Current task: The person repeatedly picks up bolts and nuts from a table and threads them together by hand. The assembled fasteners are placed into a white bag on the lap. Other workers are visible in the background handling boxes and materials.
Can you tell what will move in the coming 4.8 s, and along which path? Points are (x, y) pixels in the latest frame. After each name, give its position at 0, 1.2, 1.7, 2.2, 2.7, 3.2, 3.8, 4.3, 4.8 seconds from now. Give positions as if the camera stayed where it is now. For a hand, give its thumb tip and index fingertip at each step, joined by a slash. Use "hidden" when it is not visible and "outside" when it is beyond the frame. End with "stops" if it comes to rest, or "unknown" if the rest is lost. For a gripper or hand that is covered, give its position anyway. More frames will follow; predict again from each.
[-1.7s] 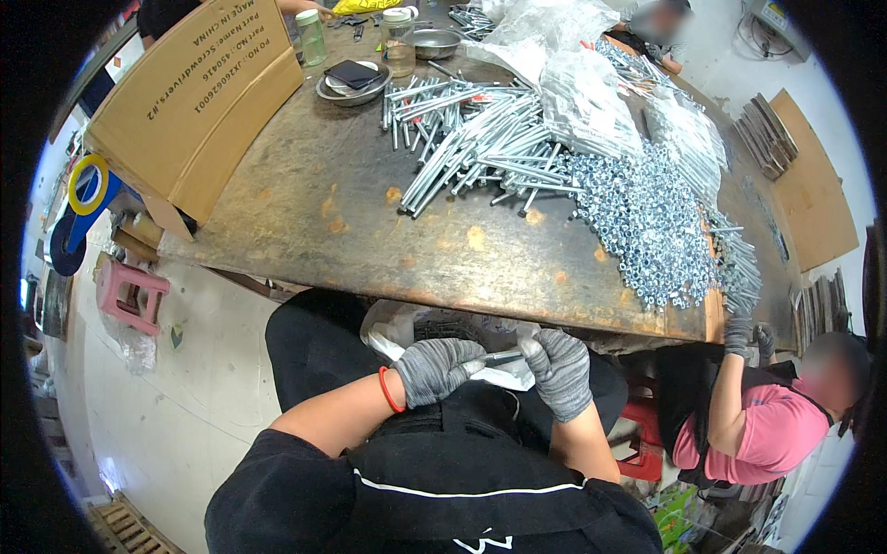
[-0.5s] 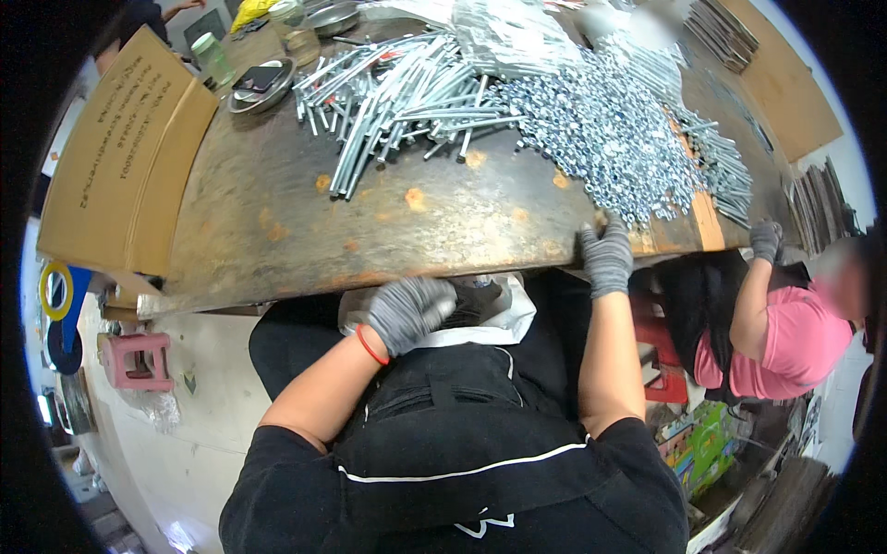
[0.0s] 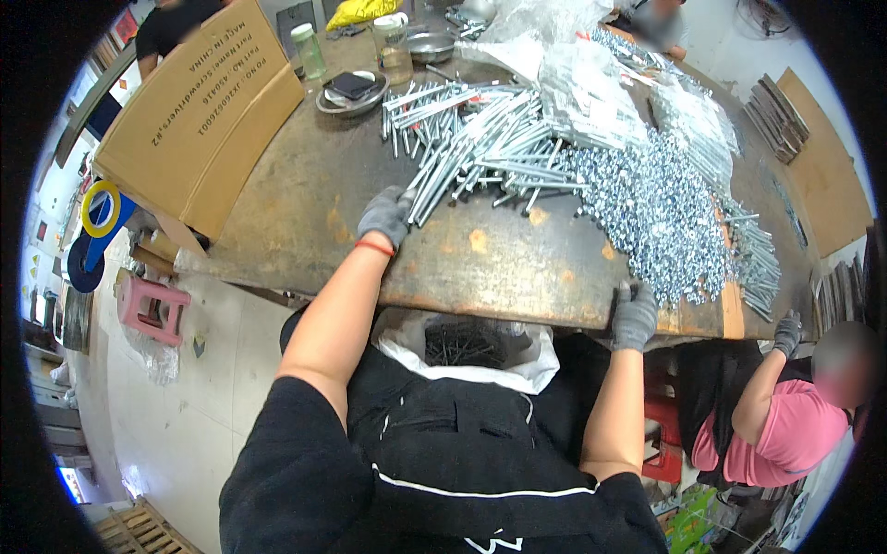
long silver bolt: (414, 188) (488, 354) (452, 275) (494, 359) (503, 370) (509, 373) (497, 352) hidden hidden
small silver nut: (633, 288) hidden (463, 253) (509, 358) (520, 367) (530, 375) hidden hidden hidden
left hand: (413, 194)/(402, 195) (486, 365)/(493, 355) (466, 296)/(475, 297) (495, 370)/(501, 360) (499, 376)/(496, 369) (509, 380)/(503, 373) (495, 358)/(486, 354) (477, 305)/(473, 301) (426, 200)/(413, 204)
right hand: (624, 284)/(635, 286) (504, 359)/(505, 345) (495, 364)/(497, 305) (516, 361)/(520, 356) (513, 368)/(517, 359) (530, 382)/(531, 373) (540, 349)/(541, 342) (654, 305)/(665, 308) (628, 311)/(641, 303)

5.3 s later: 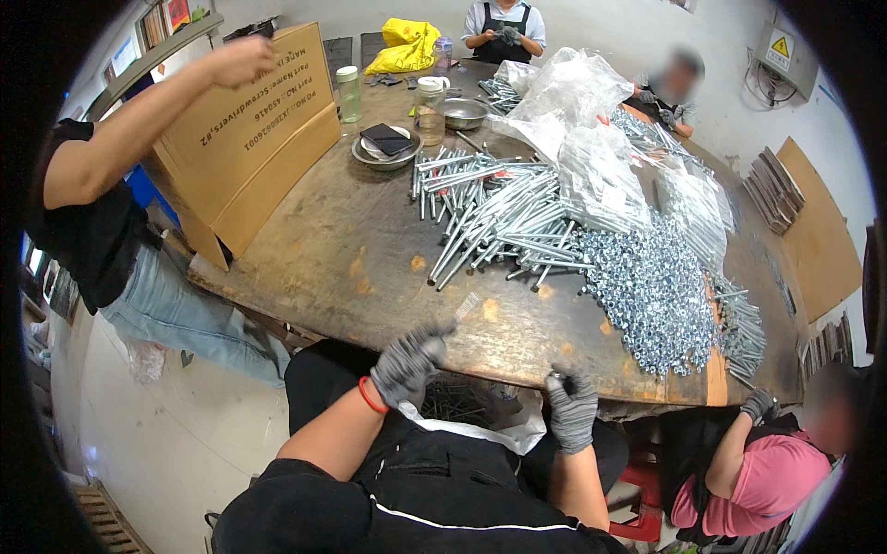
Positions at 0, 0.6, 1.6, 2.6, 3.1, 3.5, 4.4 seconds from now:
long silver bolt: (446, 327) (493, 417) hidden hidden hidden hidden hidden
long silver bolt: (446, 256) (446, 256) (446, 256) (451, 245) (408, 327) (482, 411) (460, 349)
small silver nut: (560, 375) (527, 418) hidden hidden hidden hidden hidden
small silver nut: hidden hidden hidden (627, 380) (550, 380) (504, 406) (479, 335)
left hand: (440, 346)/(450, 338) (471, 422)/(478, 418) (473, 419)/(474, 405) (440, 263)/(431, 257) (419, 336)/(424, 322) (483, 421)/(492, 412) (475, 368)/(485, 357)
right hand: (549, 380)/(554, 369) (520, 427)/(523, 412) (595, 389)/(607, 378) (618, 382)/(625, 376) (547, 387)/(553, 375) (501, 415)/(504, 401) (487, 433)/(503, 373)

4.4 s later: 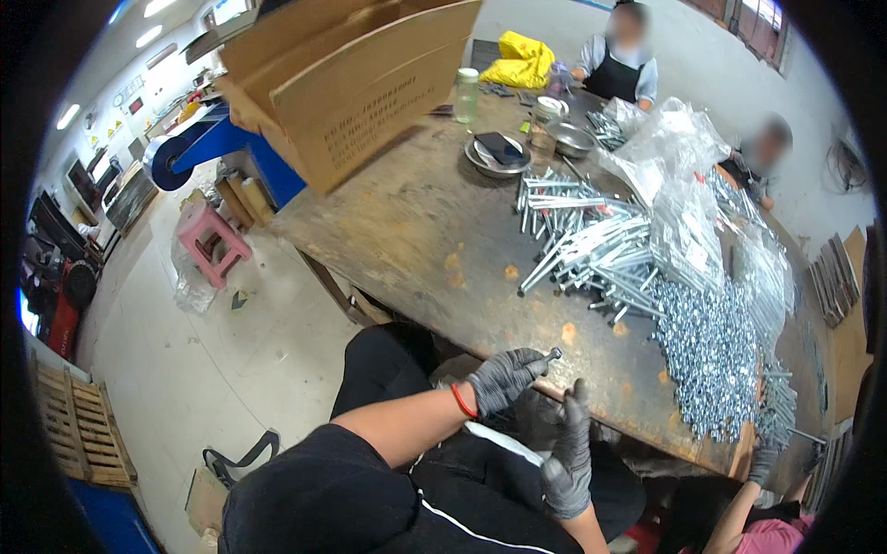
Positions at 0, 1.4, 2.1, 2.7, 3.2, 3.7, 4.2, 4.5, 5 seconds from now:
long silver bolt: (543, 270) (543, 259) (549, 379) hidden hidden (561, 380) (548, 446) hidden hidden
small silver nut: hidden hidden (598, 393) hidden hidden (570, 372) hidden hidden hidden
left hand: (544, 383)/(554, 375) (533, 275)/(529, 259) (548, 396)/(561, 380) (555, 438)/(567, 429) (561, 440)/(564, 434) (555, 412)/(565, 402) (550, 450)/(544, 441) (550, 442)/(552, 426) (515, 272)/(504, 269)
right hand: (550, 442)/(577, 391) (650, 377)/(661, 376) (596, 398)/(598, 389) (564, 426)/(568, 420) (584, 419)/(580, 424) (580, 421)/(575, 392) (566, 433)/(558, 433) (587, 437)/(588, 435) (651, 365)/(660, 363)

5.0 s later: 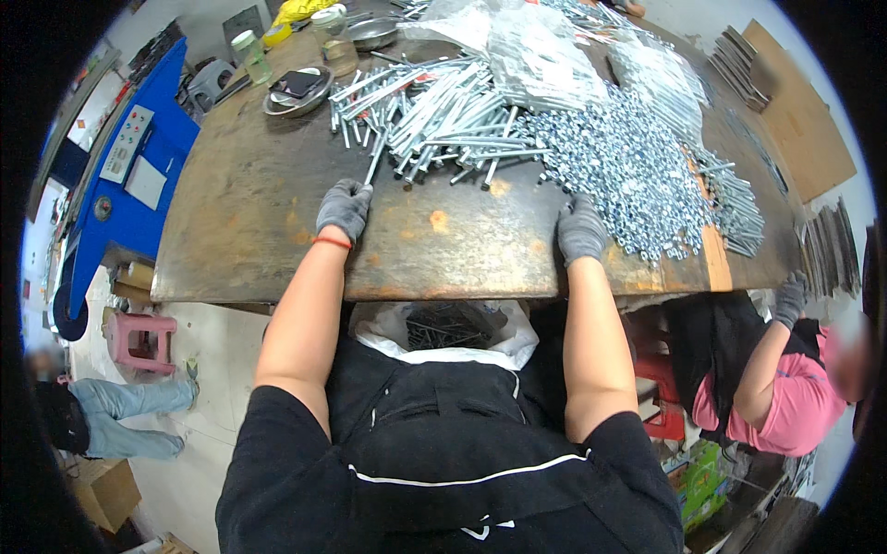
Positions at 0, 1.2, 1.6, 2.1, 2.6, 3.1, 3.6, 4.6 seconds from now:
long silver bolt: (374, 163) hidden hidden (475, 353) (477, 355) hidden hidden hidden
long silver bolt: hidden hidden hidden hidden hidden hidden (428, 166) (464, 320)
small silver nut: (571, 202) hidden hidden (493, 344) (495, 349) hidden hidden hidden
small silver nut: hidden hidden hidden hidden hidden hidden (612, 230) (486, 312)
left hand: (363, 190)/(353, 194) (478, 337)/(481, 330) (449, 292)/(450, 286) (475, 360)/(476, 351) (478, 361)/(478, 351) (480, 344)/(478, 334) (429, 182)/(412, 173) (445, 336)/(452, 326)
right hand: (565, 210)/(575, 203) (497, 314)/(506, 316) (447, 330)/(429, 296) (484, 344)/(500, 350) (496, 357)/(500, 346) (575, 267)/(593, 255) (605, 230)/(613, 222) (484, 320)/(482, 308)

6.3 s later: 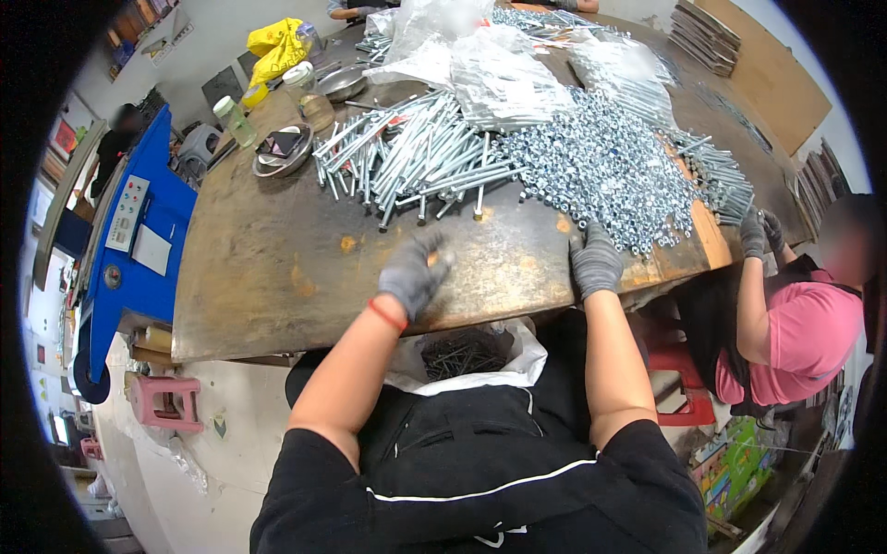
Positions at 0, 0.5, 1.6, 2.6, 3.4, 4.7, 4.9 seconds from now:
long silver bolt: hidden (448, 199) (467, 364) (464, 350) hidden hidden hidden
long silver bolt: hidden hidden hidden hidden (469, 181) (480, 359) (488, 360)
small silver nut: (583, 230) (587, 238) hidden (476, 344) hidden hidden hidden
left hand: (461, 278)/(460, 262) (424, 203)/(414, 206) (467, 370)/(472, 363) (471, 360)/(466, 346) (453, 190)/(444, 185) (477, 369)/(483, 352) (483, 373)/(487, 356)
right hand: (582, 241)/(599, 231) (578, 243)/(588, 239) (471, 359)/(477, 349) (540, 317)/(548, 308) (603, 259)/(610, 251) (482, 360)/(494, 348) (485, 348)/(506, 346)

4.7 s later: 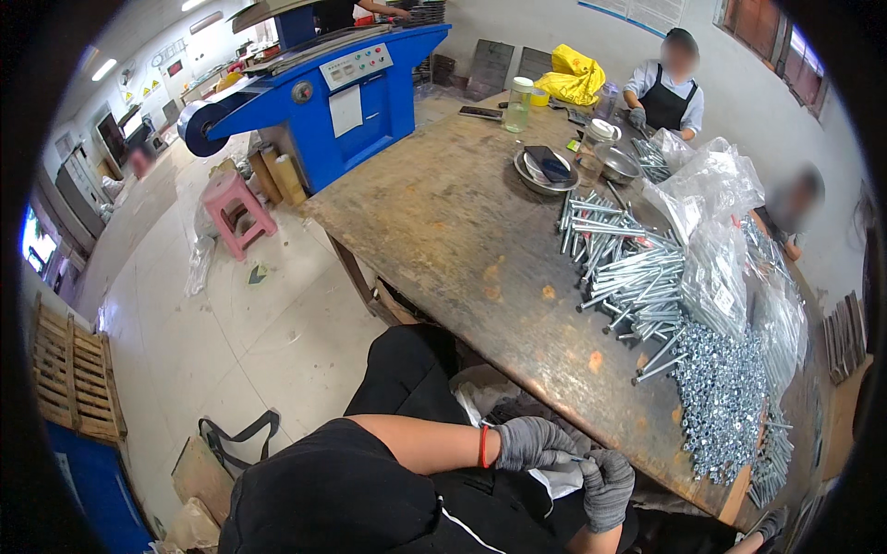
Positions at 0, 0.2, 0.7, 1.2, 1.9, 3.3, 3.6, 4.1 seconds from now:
long silver bolt: (574, 458) (578, 464) (592, 462) (593, 457) (568, 509) (566, 495) (577, 481) (582, 435)
small silver nut: hidden hidden (612, 460) (610, 454) (595, 511) (583, 497) (595, 482) (606, 418)
left hand: (565, 463)/(574, 454) (567, 469)/(575, 459) (584, 468)/(587, 472) (586, 460)/(594, 460) (560, 499)/(547, 515) (561, 490)/(552, 502) (568, 485)/(572, 484) (582, 446)/(594, 434)
right hand: (582, 462)/(590, 459) (590, 455)/(595, 464) (609, 471)/(612, 453) (610, 463)/(610, 450) (602, 518)/(580, 505) (582, 505)/(585, 491) (591, 488)/(596, 481) (604, 486)/(607, 429)

